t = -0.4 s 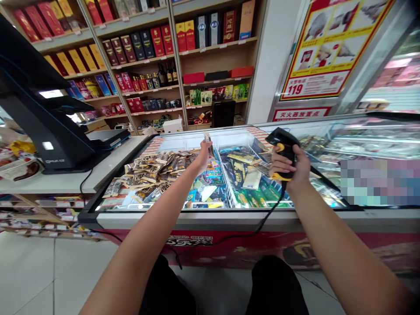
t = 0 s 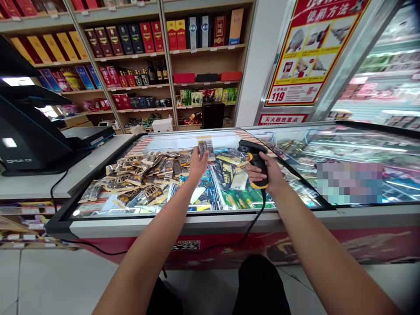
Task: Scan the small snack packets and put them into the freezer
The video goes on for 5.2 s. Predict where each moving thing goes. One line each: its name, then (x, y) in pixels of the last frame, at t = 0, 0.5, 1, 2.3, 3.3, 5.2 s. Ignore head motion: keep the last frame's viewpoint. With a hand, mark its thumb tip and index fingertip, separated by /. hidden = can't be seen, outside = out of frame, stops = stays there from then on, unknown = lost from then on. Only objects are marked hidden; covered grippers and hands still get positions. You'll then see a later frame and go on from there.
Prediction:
black and yellow barcode scanner: (257, 159) (248, 168) (267, 155) (273, 153) (269, 154) (285, 156)
small brown and gold snack packet: (205, 149) (196, 151) (211, 158) (244, 163) (244, 163) hidden
small brown and gold snack packet: hidden hidden hidden (181, 158) hidden (257, 162)
left hand: (207, 150)/(206, 150) (199, 154)/(197, 149) (214, 157)/(212, 155) (182, 154)/(177, 156) unknown
right hand: (256, 153)/(250, 161) (245, 159)/(242, 168) (273, 150)/(263, 152) (287, 151)/(273, 149) (276, 149)/(265, 152) (297, 152)/(289, 150)

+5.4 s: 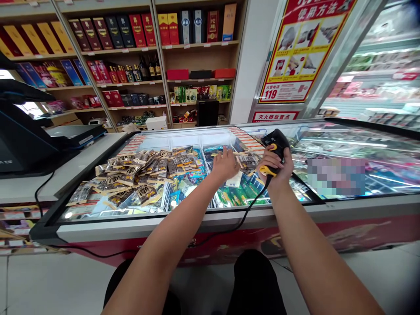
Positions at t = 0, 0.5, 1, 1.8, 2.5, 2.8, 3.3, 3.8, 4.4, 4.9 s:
black and yellow barcode scanner: (274, 151) (269, 150) (239, 168) (245, 162) (277, 150) (275, 150) (268, 150) (257, 153) (241, 161) (240, 164)
small brown and gold snack packet: hidden (180, 158) (179, 145) (185, 148) (243, 150) (247, 161) hidden hidden hidden hidden
small brown and gold snack packet: hidden hidden hidden hidden hidden hidden hidden (131, 168) (183, 149) (200, 156)
left hand: (240, 165)/(233, 151) (184, 157)/(182, 153) (185, 145)/(177, 138) (190, 147)/(184, 140) (247, 143)/(247, 144) (244, 156)/(238, 152) (169, 154)/(162, 149) (133, 163)/(128, 157) (179, 142)/(186, 139) (202, 151)/(202, 148)
right hand: (289, 149)/(279, 147) (281, 147)/(268, 146) (235, 161)/(237, 171) (246, 155)/(239, 162) (290, 150)/(282, 147) (287, 149)/(279, 146) (280, 147)/(269, 146) (263, 149)/(254, 152) (239, 154)/(237, 165) (237, 157)/(233, 166)

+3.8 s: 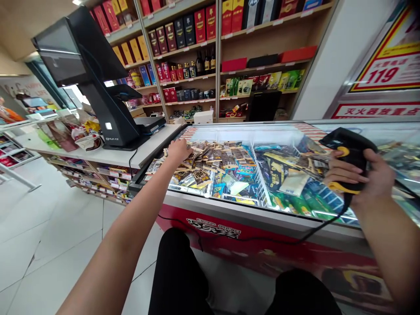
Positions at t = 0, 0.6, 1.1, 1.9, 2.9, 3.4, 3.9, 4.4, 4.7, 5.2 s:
black and yellow barcode scanner: (349, 156) (319, 163) (317, 166) (369, 154) (382, 154) (348, 157) (318, 163) (313, 168) (320, 165) (320, 166)
small brown and gold snack packet: (188, 155) (240, 142) (258, 152) (268, 153) (294, 158) hidden hidden hidden hidden hidden
small brown and gold snack packet: hidden hidden hidden hidden hidden hidden (203, 134) (260, 150) (260, 150) (266, 152)
left hand: (191, 151)/(186, 145) (237, 135)/(245, 132) (262, 147)/(260, 144) (268, 151)/(271, 147) (289, 160)/(288, 150) (187, 152)/(180, 148) (200, 133)/(207, 130) (257, 146)/(263, 142) (264, 153)/(266, 150) (268, 157)/(271, 154)
right hand: (362, 152)/(343, 155) (318, 154)/(311, 167) (316, 157)/(304, 167) (391, 151)/(368, 148) (414, 155)/(386, 151) (363, 150)/(340, 153) (320, 153)/(309, 163) (314, 158)/(303, 168) (319, 156)/(308, 165) (319, 156)/(309, 166)

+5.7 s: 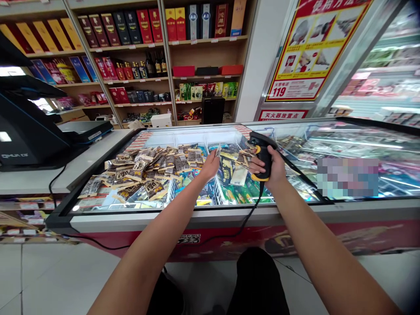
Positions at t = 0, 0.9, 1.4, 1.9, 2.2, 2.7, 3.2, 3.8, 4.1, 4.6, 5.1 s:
black and yellow barcode scanner: (262, 152) (266, 151) (262, 153) (251, 162) (249, 163) (248, 164) (260, 154) (265, 153) (258, 155) (252, 161) (249, 163)
small brown and gold snack packet: (217, 153) (238, 157) hidden hidden hidden hidden hidden hidden hidden hidden hidden
small brown and gold snack packet: hidden hidden (194, 157) (194, 142) (199, 142) (201, 145) (213, 148) (234, 157) (234, 157) hidden hidden
small brown and gold snack packet: hidden hidden hidden hidden hidden hidden hidden hidden (191, 150) (203, 148) (207, 153)
left hand: (219, 156)/(221, 150) (235, 161)/(231, 150) (200, 157)/(191, 151) (194, 141)/(194, 137) (198, 147)/(195, 135) (201, 149)/(196, 137) (209, 147)/(210, 144) (231, 157)/(225, 153) (200, 157)/(193, 154) (206, 150)/(203, 143) (207, 151)/(205, 148)
right hand: (265, 145)/(257, 152) (270, 143)/(263, 150) (265, 144)/(258, 152) (249, 154)/(246, 162) (246, 156)/(243, 164) (244, 157)/(242, 165) (264, 146)/(256, 153) (270, 144)/(261, 151) (261, 148)/(253, 154) (252, 153)/(245, 161) (246, 155)/(242, 164)

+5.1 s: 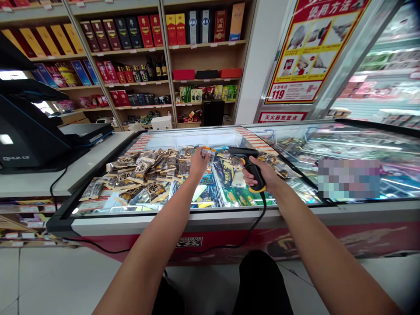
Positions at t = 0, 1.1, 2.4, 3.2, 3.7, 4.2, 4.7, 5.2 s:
black and yellow barcode scanner: (251, 165) (268, 154) (259, 159) (249, 166) (249, 167) (282, 150) (293, 150) (285, 152)
small brown and gold snack packet: hidden hidden (179, 150) (212, 157) (212, 158) (238, 148) (240, 158) hidden
right hand: (248, 157)/(243, 166) (272, 147)/(264, 153) (258, 151)/(251, 159) (247, 158)/(243, 168) (247, 158)/(242, 168) (291, 146)/(278, 151) (305, 152)/(296, 150) (269, 149)/(273, 150)

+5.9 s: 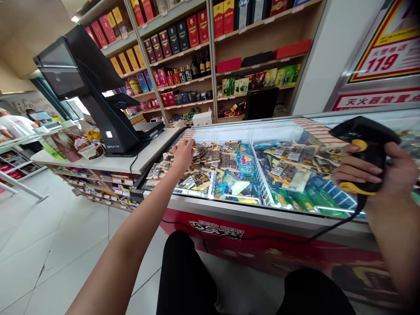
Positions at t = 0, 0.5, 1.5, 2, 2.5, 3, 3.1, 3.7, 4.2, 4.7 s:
black and yellow barcode scanner: (365, 150) (324, 164) (306, 179) (364, 149) (386, 146) (367, 149) (354, 151) (344, 155) (334, 160) (313, 173)
small brown and gold snack packet: (191, 149) (243, 151) (259, 146) (267, 143) (313, 148) hidden hidden hidden hidden hidden
small brown and gold snack packet: hidden hidden hidden hidden hidden hidden hidden (197, 154) (215, 144) (244, 162)
left hand: (189, 150)/(195, 145) (232, 154)/(236, 154) unknown
right hand: (377, 140)/(349, 156) (322, 154)/(310, 165) (300, 171)/(305, 185) (383, 143)/(358, 150) (411, 144)/(379, 149) (379, 140)/(359, 149) (363, 141)/(345, 152) (350, 144)/(334, 155) (334, 148)/(323, 161) (307, 164)/(319, 183)

